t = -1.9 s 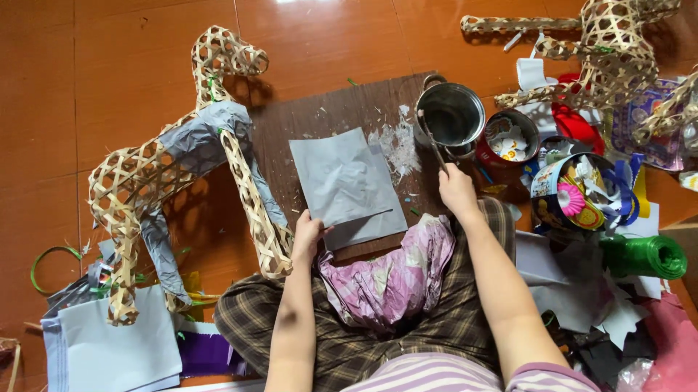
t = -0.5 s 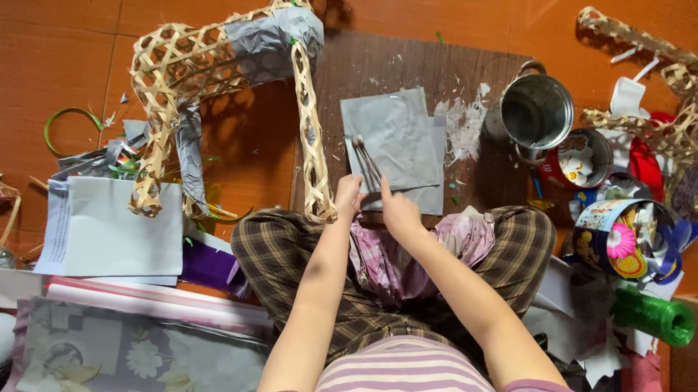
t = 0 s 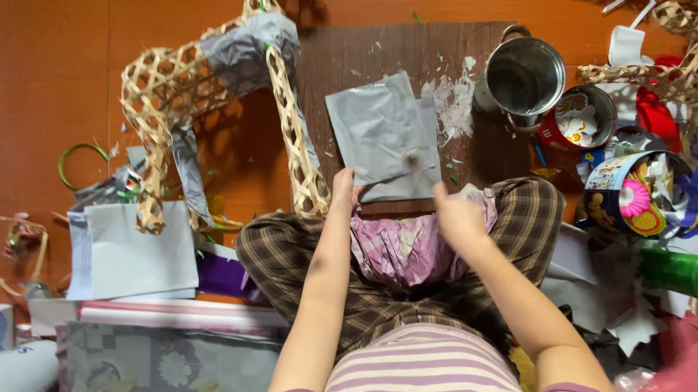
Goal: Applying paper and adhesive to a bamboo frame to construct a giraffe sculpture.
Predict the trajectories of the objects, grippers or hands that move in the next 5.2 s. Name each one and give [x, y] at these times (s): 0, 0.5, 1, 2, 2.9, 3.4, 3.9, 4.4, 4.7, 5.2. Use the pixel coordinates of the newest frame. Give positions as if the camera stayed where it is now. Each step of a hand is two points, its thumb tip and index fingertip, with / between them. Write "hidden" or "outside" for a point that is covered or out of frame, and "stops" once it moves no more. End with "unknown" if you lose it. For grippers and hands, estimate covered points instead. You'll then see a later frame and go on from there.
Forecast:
woven bamboo giraffe frame: [207, 74] [207, 74] [207, 74] [207, 74] [217, 70] [236, 61] [228, 59] [256, 72] [245, 67] [244, 68]
grey paper sheet: [380, 133] [374, 132] [376, 123] [375, 128] [407, 109] [370, 174] [316, 115] [322, 121] [312, 121] [319, 124]
pair of wooden glue sticks: [423, 174] [362, 130] [372, 118] [527, 103] [534, 107] stops
left hand: [357, 167]/[353, 163] [351, 165]/[349, 163] [355, 161]/[353, 160] [355, 162]/[351, 160] [296, 124]/[306, 126] [305, 127]/[306, 107] [279, 129]/[283, 110] [267, 131]/[259, 124] [270, 132]/[262, 128] [298, 71]/[294, 54]
right hand: [447, 206]/[442, 188] [388, 159]/[378, 138] [389, 150]/[384, 128] [521, 112]/[502, 113] [418, 146]/[412, 149] [296, 111]/[312, 120] [284, 13]/[294, 26] [311, 19]/[329, 26] [294, 53]/[313, 38] [293, 78]/[325, 32]

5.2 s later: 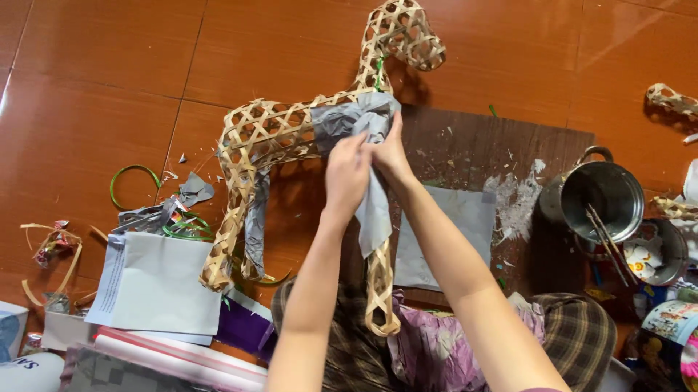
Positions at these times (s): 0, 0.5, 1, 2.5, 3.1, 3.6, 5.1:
woven bamboo giraffe frame: [313, 131] [299, 130] [298, 137] [308, 118] [305, 112] [304, 117] [316, 112]
grey paper sheet: [373, 196] [359, 212] [364, 195] [372, 175] [369, 184] [367, 171] [375, 146]
grey paper sheet: [453, 234] [453, 234] [453, 234] [453, 234] [453, 234] [453, 234] [446, 207]
pair of wooden glue sticks: [611, 243] [611, 243] [611, 243] [611, 243] [611, 243] [611, 243] [464, 185]
left hand: [368, 150]/[367, 134] [367, 132]/[364, 111] [377, 145]/[366, 114] [384, 128]/[357, 102] [375, 137]/[357, 115] [369, 139]/[368, 126] [405, 236]/[418, 226]
right hand: [355, 146]/[394, 109] [365, 205]/[372, 175] [387, 203]/[355, 196] [374, 197]/[370, 188] [371, 128]/[369, 106] [392, 121]/[396, 107] [440, 201]/[447, 179]

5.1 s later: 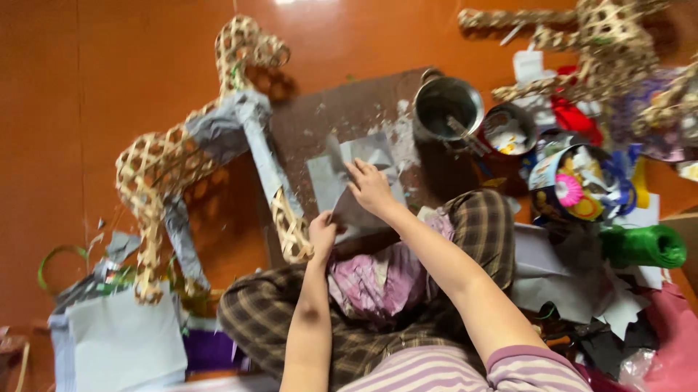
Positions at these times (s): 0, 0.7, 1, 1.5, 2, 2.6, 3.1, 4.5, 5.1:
grey paper sheet: [347, 185] [365, 195] [373, 199] [368, 205] [377, 201] [378, 200] [379, 201] [372, 204] [368, 205]
pair of wooden glue sticks: [340, 158] [447, 150] [447, 146] stops
left hand: [335, 228]/[342, 214] [336, 228]/[333, 221] [338, 228]/[331, 219] [326, 230]/[326, 220] [337, 236]/[336, 221] [337, 226]/[334, 220] [335, 225]/[335, 220] [332, 223]/[331, 218] [330, 222]/[327, 218]
right hand: [348, 185]/[345, 163] [454, 176]/[457, 168] [450, 174]/[452, 174] [450, 174]/[449, 174] [452, 169]/[450, 170] [452, 169]/[450, 168] [453, 169]/[450, 168] [447, 170]/[446, 169] [446, 170]/[445, 169]

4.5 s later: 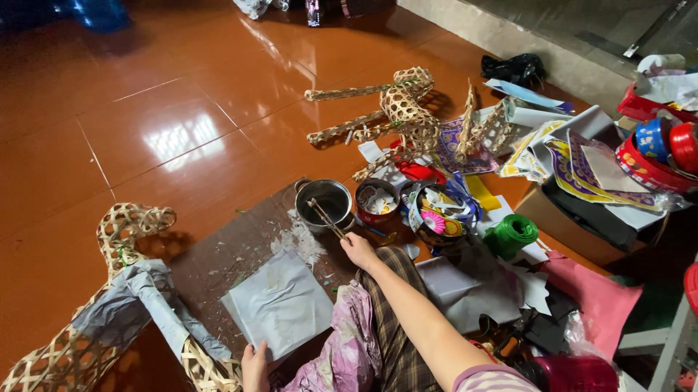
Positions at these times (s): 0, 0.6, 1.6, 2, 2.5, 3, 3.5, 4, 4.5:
pair of wooden glue sticks: [328, 220] [326, 220] [320, 223] [315, 226] [336, 210] [333, 213] [332, 214] stops
left hand: [263, 340]/[262, 336] [261, 340]/[259, 338] [260, 345]/[258, 344] [258, 346]/[256, 345] [259, 348]/[257, 348] [259, 344]/[253, 343] [260, 345]/[256, 344] [257, 351]/[250, 346] [255, 353]/[251, 344]

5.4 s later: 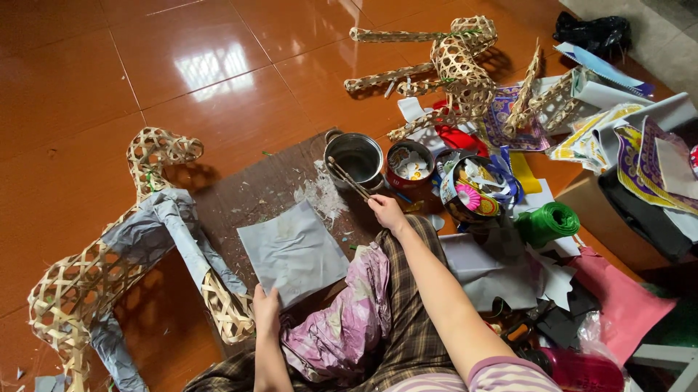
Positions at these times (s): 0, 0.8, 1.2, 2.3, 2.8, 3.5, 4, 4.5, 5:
pair of wooden glue sticks: [350, 181] [351, 181] [351, 183] [352, 185] [352, 184] [348, 180] [354, 171] [306, 243] [254, 253]
right hand: [370, 200]/[365, 201] [368, 201]/[365, 202] [368, 203]/[364, 205] [368, 206]/[365, 207] [368, 205]/[364, 207] [367, 201]/[361, 202] [372, 198]/[367, 197] [343, 256]/[334, 244] [297, 271]/[277, 255]

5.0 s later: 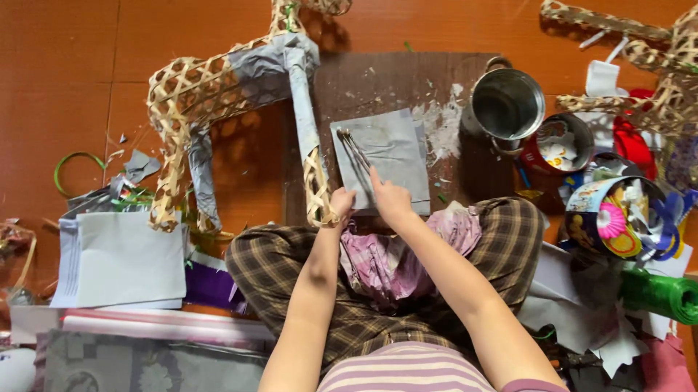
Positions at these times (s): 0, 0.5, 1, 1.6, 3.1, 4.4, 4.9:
pair of wooden glue sticks: [356, 155] [399, 215] [393, 149] [383, 149] [393, 189] [485, 137] [485, 137]
right hand: [384, 193]/[374, 168] [433, 249]/[426, 241] [410, 181]/[406, 178] [396, 174]/[391, 165] [423, 221]/[409, 203] [493, 182]/[504, 166] [467, 190]/[466, 185]

